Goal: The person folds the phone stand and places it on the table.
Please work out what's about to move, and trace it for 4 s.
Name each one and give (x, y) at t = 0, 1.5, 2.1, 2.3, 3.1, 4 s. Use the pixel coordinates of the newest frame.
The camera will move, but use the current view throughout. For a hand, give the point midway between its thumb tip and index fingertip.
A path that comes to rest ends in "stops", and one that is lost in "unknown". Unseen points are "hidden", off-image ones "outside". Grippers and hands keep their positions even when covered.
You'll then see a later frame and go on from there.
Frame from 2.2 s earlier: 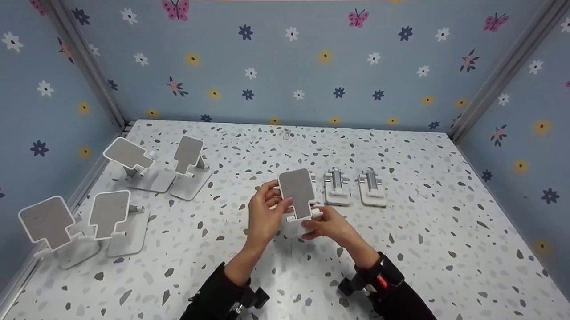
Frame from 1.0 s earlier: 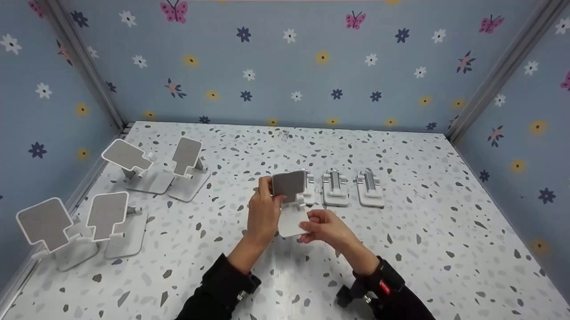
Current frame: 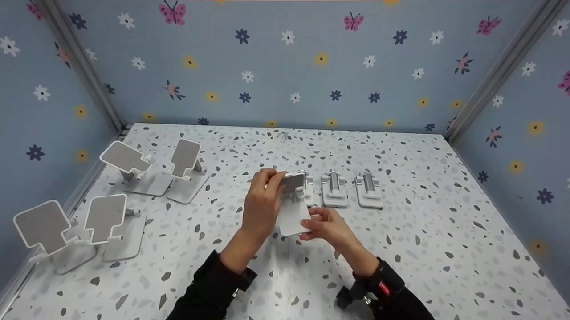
white folding phone stand: (293, 203) (300, 202) (303, 202) (306, 198) (306, 193) (315, 196)
left hand: (278, 175) (286, 202) (291, 204) (296, 197) (287, 197) (253, 179)
right hand: (296, 216) (301, 212) (302, 205) (306, 201) (306, 201) (319, 201)

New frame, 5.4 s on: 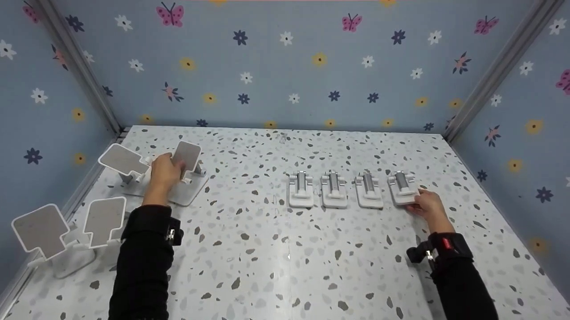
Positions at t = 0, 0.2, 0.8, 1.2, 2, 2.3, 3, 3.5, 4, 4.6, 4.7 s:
white folding phone stand: (189, 172) (192, 173) (210, 170) (259, 167) (305, 187) (308, 189) (302, 194) (299, 195) (302, 193) stops
left hand: (170, 154) (178, 155) (199, 156) (245, 154) (291, 175) (295, 180) (287, 180) (282, 174) (293, 156) (293, 165) (292, 167)
right hand: (410, 192) (408, 193) (409, 199) (378, 178) (301, 204) (302, 207) (298, 211) (297, 211) (300, 207) stops

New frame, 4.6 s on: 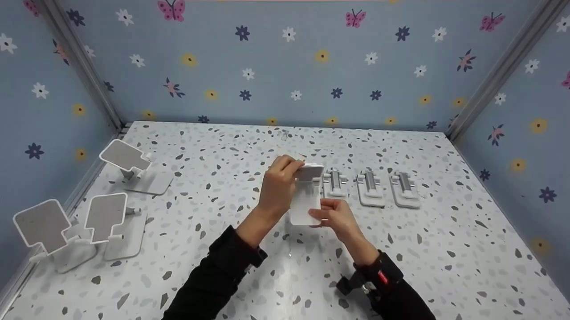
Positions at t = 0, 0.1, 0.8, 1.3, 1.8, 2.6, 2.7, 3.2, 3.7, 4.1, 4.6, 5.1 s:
white folding phone stand: (306, 193) (306, 194) (314, 193) (315, 192) (314, 194) (316, 188) (315, 189) (310, 193) (301, 202) (302, 219) (303, 233) (305, 236)
left hand: (294, 162) (294, 165) (300, 187) (303, 192) (301, 193) (300, 184) (299, 185) (294, 193) (281, 201) (192, 186) (98, 198) (102, 209)
right hand: (303, 204) (303, 203) (311, 199) (313, 199) (310, 193) (314, 190) (314, 190) (308, 198) (300, 208) (301, 223) (303, 238) (309, 242)

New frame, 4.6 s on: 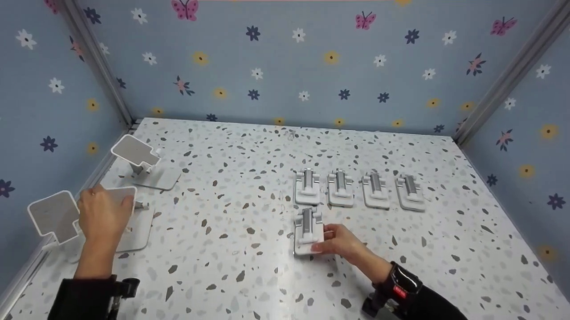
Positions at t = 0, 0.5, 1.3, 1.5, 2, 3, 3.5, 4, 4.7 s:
white folding phone stand: (132, 219) (128, 217) (164, 202) (196, 194) (263, 195) (298, 196) (293, 193) stops
left hand: (109, 190) (112, 201) (150, 188) (180, 177) (248, 180) (286, 192) (281, 190) (278, 180) (279, 171)
right hand: (307, 237) (313, 241) (311, 223) (303, 217) (289, 208) (294, 206) (289, 209) stops

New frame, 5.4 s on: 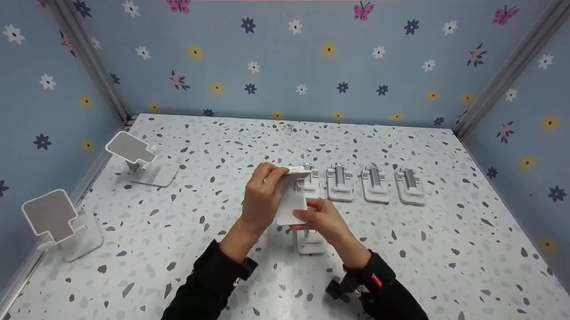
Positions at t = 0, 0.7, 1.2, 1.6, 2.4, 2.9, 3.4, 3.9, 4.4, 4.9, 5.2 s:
white folding phone stand: (293, 194) (292, 197) (290, 189) (294, 186) (304, 181) (303, 179) (303, 178) (302, 180) (320, 193) (342, 218) (343, 225)
left hand: (280, 167) (277, 179) (279, 181) (286, 185) (285, 177) (289, 180) (286, 184) (286, 189) (235, 174) (128, 152) (106, 154)
right hand: (286, 205) (287, 207) (292, 195) (302, 190) (309, 184) (307, 187) (309, 186) (307, 190) (327, 201) (348, 224) (350, 231)

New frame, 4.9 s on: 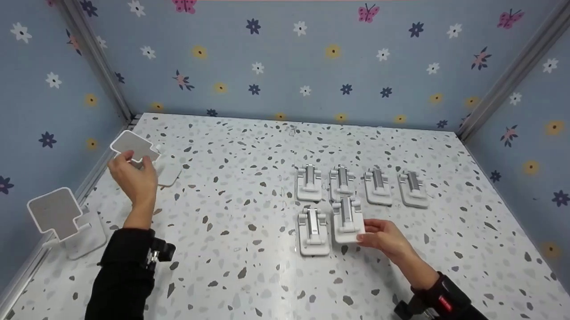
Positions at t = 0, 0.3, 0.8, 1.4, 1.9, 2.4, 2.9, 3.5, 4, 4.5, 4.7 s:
white folding phone stand: (347, 220) (348, 226) (350, 229) (352, 229) (349, 240) stops
white folding phone stand: (144, 156) (144, 156) (145, 156) (146, 158) (197, 146) (264, 164) (295, 184) (304, 182) (307, 183) (302, 187) (302, 187)
left hand: (133, 151) (110, 153) (133, 154) (132, 155) (179, 138) (243, 150) (277, 170) (293, 171) (295, 172) (287, 166) (287, 165)
right hand: (351, 225) (352, 233) (355, 236) (358, 240) (359, 232) (324, 209) (297, 206) (299, 204) (302, 203) (299, 207) (298, 207)

